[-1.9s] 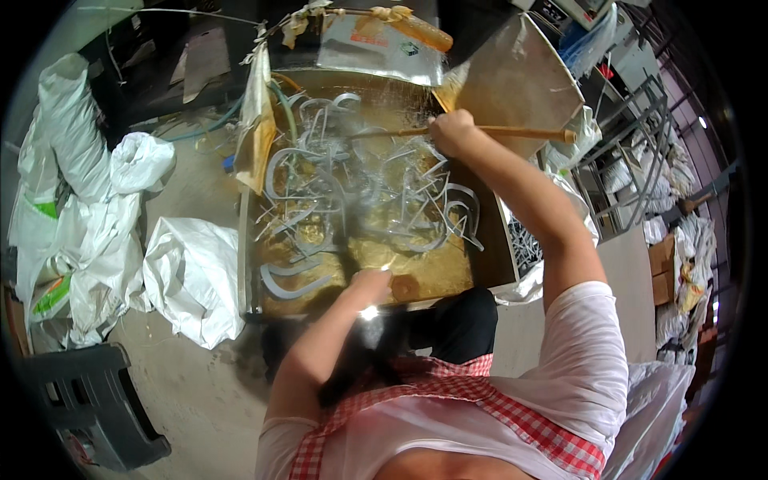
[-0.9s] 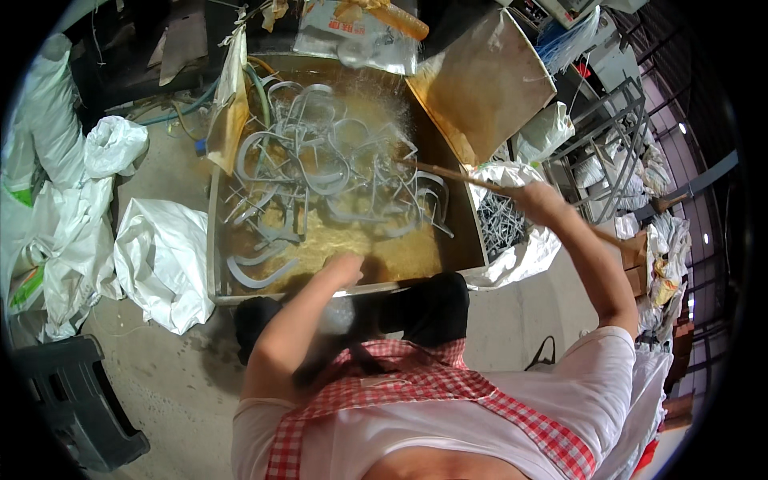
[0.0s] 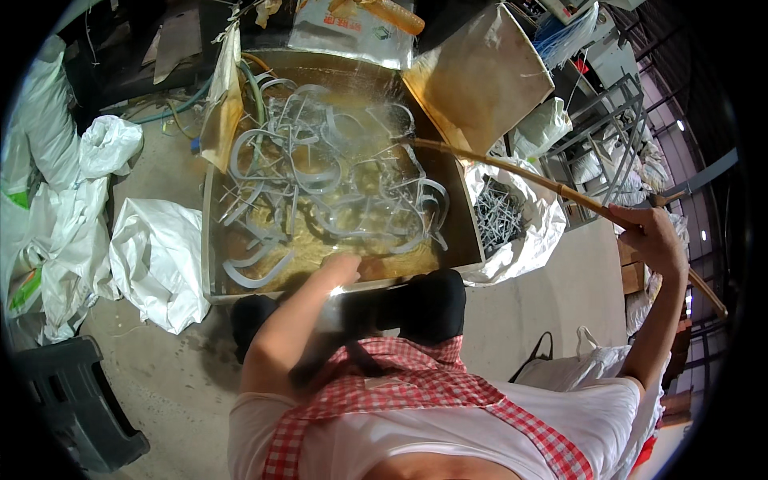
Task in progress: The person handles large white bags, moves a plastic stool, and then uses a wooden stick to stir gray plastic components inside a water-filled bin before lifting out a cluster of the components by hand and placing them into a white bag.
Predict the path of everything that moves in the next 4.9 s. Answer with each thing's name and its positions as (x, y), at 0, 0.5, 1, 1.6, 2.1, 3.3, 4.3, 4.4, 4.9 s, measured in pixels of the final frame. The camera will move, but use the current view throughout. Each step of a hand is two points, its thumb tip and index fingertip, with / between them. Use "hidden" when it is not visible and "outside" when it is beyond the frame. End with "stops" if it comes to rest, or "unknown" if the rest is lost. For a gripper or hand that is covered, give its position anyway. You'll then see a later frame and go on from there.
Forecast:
long wooden stick: (574, 197) (502, 211) (450, 184) (472, 173) (440, 151) (371, 145) (356, 133) (361, 133) (495, 226)
right hand: (626, 237)/(610, 209) (532, 235)/(521, 219) (513, 253)/(509, 235) (521, 238)/(520, 223) (503, 234)/(498, 218) (409, 204)/(403, 187) (403, 194)/(400, 177) (411, 199)/(408, 180) (542, 336)/(548, 332)

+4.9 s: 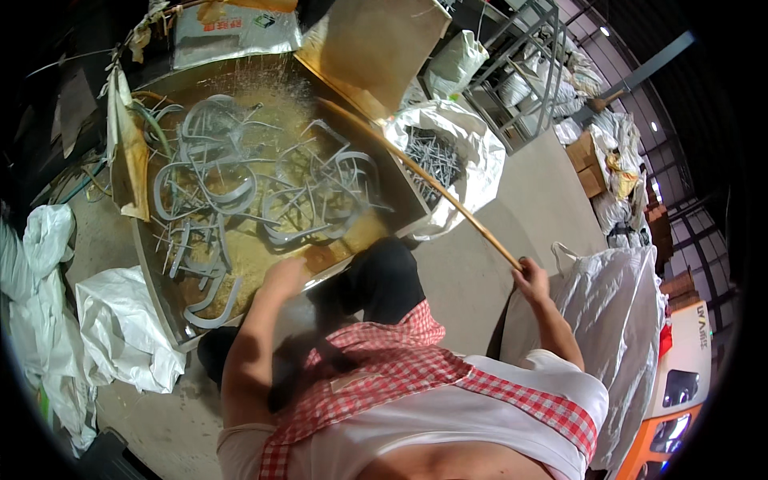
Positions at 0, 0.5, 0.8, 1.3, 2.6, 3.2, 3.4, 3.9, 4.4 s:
long wooden stick: (427, 178) (485, 205) (443, 204) (442, 216) (408, 191) stops
bunch of curved gray plastic parts: hidden hidden hidden hidden hidden (259, 273) (266, 280) (205, 261) (220, 232)
left hand: (307, 278)/(303, 262) (299, 281)/(296, 268) (194, 318)/(186, 311) (271, 426)/(276, 434) (272, 274)/(267, 258) (222, 256)/(226, 259) (235, 264)/(239, 263) (224, 252)/(228, 254) (247, 250)/(241, 254)
right hand: (514, 272)/(519, 266) (511, 272)/(518, 270) (423, 277)/(421, 276) (391, 327)/(389, 329) (229, 298)/(220, 300) (288, 275)/(277, 276) (241, 236)/(244, 239) (250, 194)/(248, 188) (266, 152)/(259, 151)

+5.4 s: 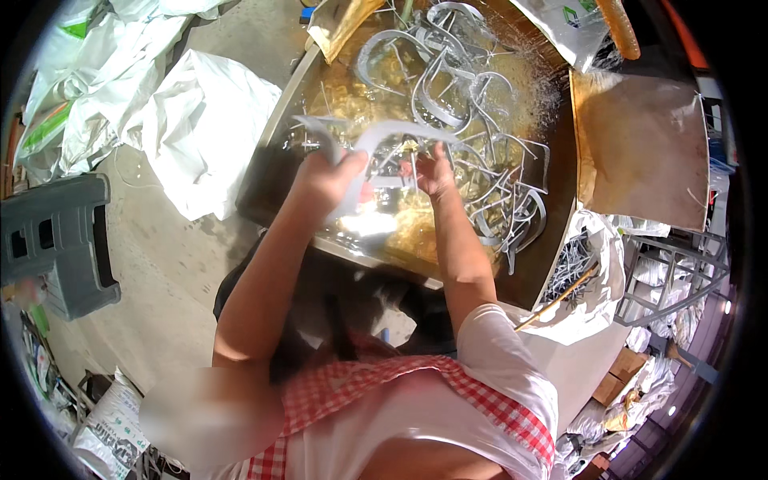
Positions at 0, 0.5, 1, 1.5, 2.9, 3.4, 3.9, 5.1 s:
bunch of curved gray plastic parts: (354, 156) (366, 171) (328, 138) (419, 207) (430, 161) (443, 189) (420, 243) (447, 117)
left hand: (361, 157)/(359, 166) (368, 202)/(388, 184) (366, 154)/(364, 153) (434, 217)/(443, 197) (440, 233)/(442, 189) (443, 254)/(461, 211) (417, 289)/(465, 250) (410, 154)/(420, 152)
right hand: (434, 139)/(407, 144) (397, 141)/(379, 135) (473, 174)/(472, 156) (453, 194)/(440, 173) (517, 166)/(513, 186) (455, 180)/(479, 123) (432, 197)/(420, 164) (563, 244)/(496, 153)

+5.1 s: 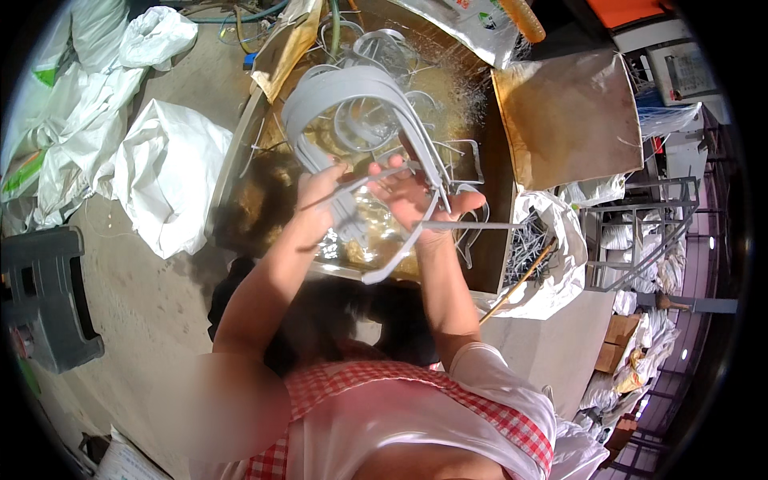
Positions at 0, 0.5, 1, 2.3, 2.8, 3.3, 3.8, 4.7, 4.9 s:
white woven bag: (169, 175) (169, 175) (169, 175) (169, 175) (170, 179) (142, 195) (164, 212) (164, 251) (157, 250)
bunch of curved gray plastic parts: (366, 126) (348, 121) (323, 112) (226, 162) (228, 158) (147, 180) (147, 212) (152, 255) (152, 255)
left hand: (344, 165)/(353, 163) (334, 156)/(321, 148) (293, 152)/(284, 136) (211, 198)/(190, 160) (150, 193)/(119, 193) (112, 243)/(108, 229) (151, 275)/(151, 258) (166, 314)/(168, 314) (147, 319)/(139, 323)
right hand: (484, 203)/(406, 143) (415, 175)/(383, 152) (441, 227)/(444, 225) (276, 156)/(276, 146) (255, 169)/(255, 164) (172, 184)/(175, 186) (162, 213)/(165, 208) (159, 264)/(162, 248) (142, 272)/(145, 268)

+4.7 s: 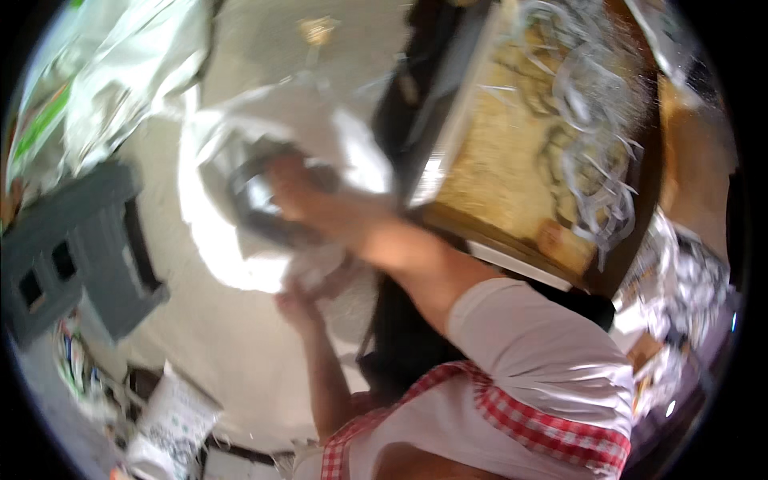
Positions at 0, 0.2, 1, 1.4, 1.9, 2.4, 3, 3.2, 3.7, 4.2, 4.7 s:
bunch of curved gray plastic parts: hidden hidden (587, 169) (564, 170) (625, 235) (664, 240) (675, 233) (632, 202) (663, 243) (675, 272) (639, 200)
left hand: (288, 280)/(287, 276) (267, 297)/(248, 297) (595, 291)/(602, 275) (564, 266)/(570, 238) (565, 255)/(562, 233) (633, 219)/(628, 197) (637, 219)/(632, 195) (600, 208)/(596, 178) (632, 236)/(624, 200) (617, 289)/(608, 253) (610, 198)/(602, 196)
right hand: (273, 206)/(276, 183) (280, 255)/(280, 242) (562, 219)/(565, 206) (542, 189)/(543, 181) (598, 253)/(597, 240) (591, 210)/(584, 207) (632, 198)/(647, 196) (657, 210)/(684, 199) (631, 228)/(626, 215) (598, 148)/(588, 147) (622, 220)/(625, 201)

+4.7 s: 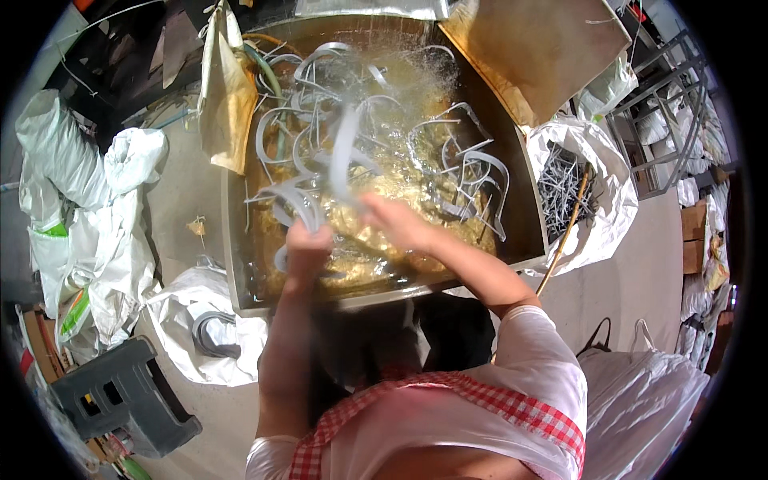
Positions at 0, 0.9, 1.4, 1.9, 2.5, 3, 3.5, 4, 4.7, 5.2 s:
bunch of curved gray plastic parts: (300, 214) (299, 185) (306, 181) (306, 179) (300, 205) (332, 238) (344, 240) (334, 226) (357, 220) (390, 222)
left hand: (323, 221)/(327, 223) (279, 224)/(292, 211) (288, 224)/(297, 216) (284, 225)/(295, 220) (306, 232)/(314, 223) (365, 290)/(373, 249) (344, 259)/(347, 225) (320, 216)/(306, 202) (341, 221)/(336, 189) (271, 210)/(252, 191)
right hand: (367, 218)/(354, 205) (382, 101)/(393, 90) (377, 96)/(386, 96) (406, 88)/(403, 87) (355, 128)/(348, 120) (336, 212)/(307, 186) (351, 210)/(333, 190) (350, 186)/(340, 178) (360, 182)/(353, 170) (382, 175)/(378, 161)

